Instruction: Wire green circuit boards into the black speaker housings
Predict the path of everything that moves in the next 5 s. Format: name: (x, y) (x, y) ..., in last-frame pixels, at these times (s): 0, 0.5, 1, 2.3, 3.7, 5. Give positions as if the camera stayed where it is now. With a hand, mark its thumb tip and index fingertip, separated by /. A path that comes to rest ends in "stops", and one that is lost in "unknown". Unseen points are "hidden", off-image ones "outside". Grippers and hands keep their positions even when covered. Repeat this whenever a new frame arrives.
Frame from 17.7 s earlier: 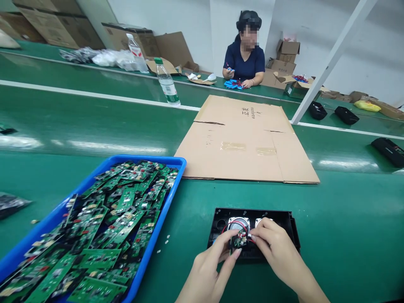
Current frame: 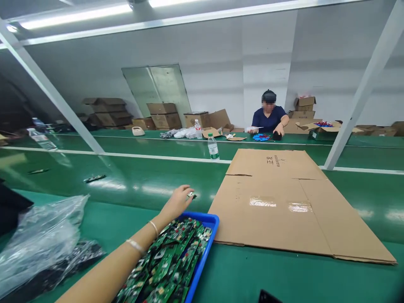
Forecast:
green circuit board: (191, 195) (199, 230) outside outside outside outside

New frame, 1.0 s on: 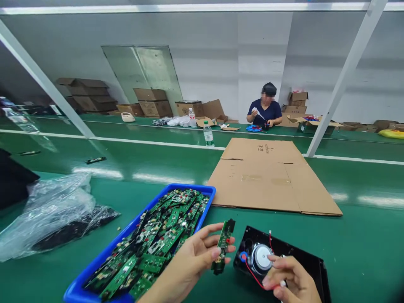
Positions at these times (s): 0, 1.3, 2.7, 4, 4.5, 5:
green circuit board: (223, 246) (251, 280) (251, 275) (260, 270) stops
left hand: (224, 247)/(224, 226) (258, 297)/(257, 269) (261, 283)/(260, 267) (260, 270)/(267, 260) (260, 270)/(265, 261) (259, 270)/(269, 265)
right hand: (270, 290)/(265, 278) (265, 279)/(258, 283) (276, 279)/(270, 285) (275, 265)/(274, 282) (274, 267)/(271, 279) (274, 265)/(269, 267)

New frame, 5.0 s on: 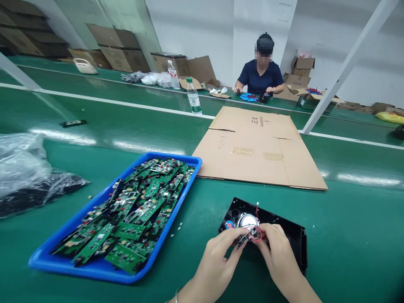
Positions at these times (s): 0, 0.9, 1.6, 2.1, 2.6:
green circuit board: (245, 237) (234, 230) (245, 233) (246, 231) (243, 235)
left hand: (243, 240)/(252, 235) (238, 230)/(239, 238) (246, 235)/(246, 246) (246, 234)/(245, 248) (245, 237)/(244, 251)
right hand: (257, 235)/(253, 235) (259, 228)/(254, 227) (260, 233)/(255, 241) (258, 235)/(254, 245) (256, 235)/(251, 233)

